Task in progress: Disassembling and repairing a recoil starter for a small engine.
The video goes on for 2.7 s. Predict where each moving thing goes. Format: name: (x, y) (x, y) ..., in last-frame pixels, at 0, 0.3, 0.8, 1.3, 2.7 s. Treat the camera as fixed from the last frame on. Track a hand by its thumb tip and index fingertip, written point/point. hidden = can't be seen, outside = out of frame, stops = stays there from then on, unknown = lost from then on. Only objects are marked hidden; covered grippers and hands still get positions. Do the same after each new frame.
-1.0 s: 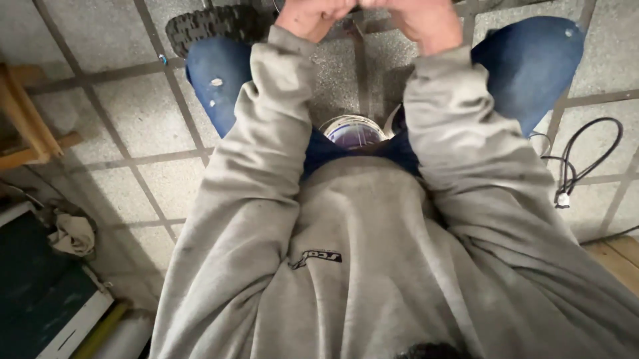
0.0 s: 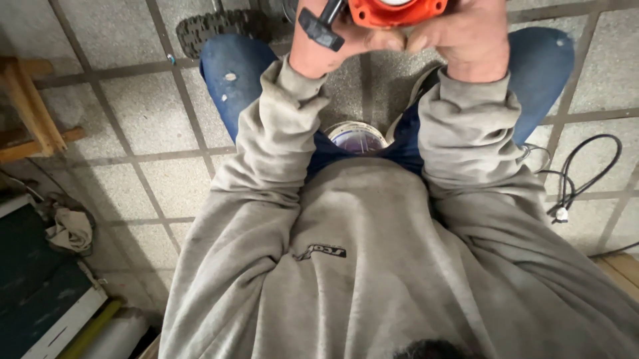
orange recoil starter with black pull handle: (395, 10) outside outside (405, 0) (425, 23)
small metal tool with yellow handle: hidden hidden hidden (378, 49) (362, 41)
left hand: (397, 48)/(385, 5) (400, 52)/outside (385, 59)/outside (336, 28)/outside (384, 0)/outside
right hand: (399, 36)/outside (407, 44)/outside (409, 47)/outside (423, 16)/outside (479, 1)/outside

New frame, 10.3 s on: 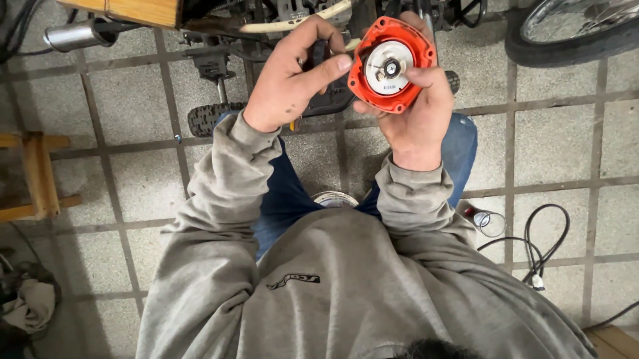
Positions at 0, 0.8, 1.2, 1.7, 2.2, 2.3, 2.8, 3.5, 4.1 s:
orange recoil starter with black pull handle: (392, 66) (388, 68) (393, 71) (386, 73) (391, 73) (391, 76) (387, 74) (390, 76) (391, 80)
small metal tool with yellow handle: (293, 126) (291, 120) (284, 114) (284, 118) (283, 119) (284, 121) (281, 119) (271, 104) (260, 88)
left hand: (348, 64)/(338, 54) (348, 60)/(334, 51) (329, 46)/(318, 49) (334, 53)/(323, 56) (348, 59)/(338, 56) (348, 62)/(339, 56) (339, 51)/(342, 51) (344, 49)/(333, 45) (372, 116)/(369, 68)
right hand: (412, 71)/(406, 10) (405, 68)/(395, 20) (410, 65)/(393, 29) (402, 73)/(390, 33) (400, 74)/(398, 32) (400, 76)/(399, 32) (403, 75)/(399, 37) (401, 88)/(408, 44) (398, 95)/(415, 54)

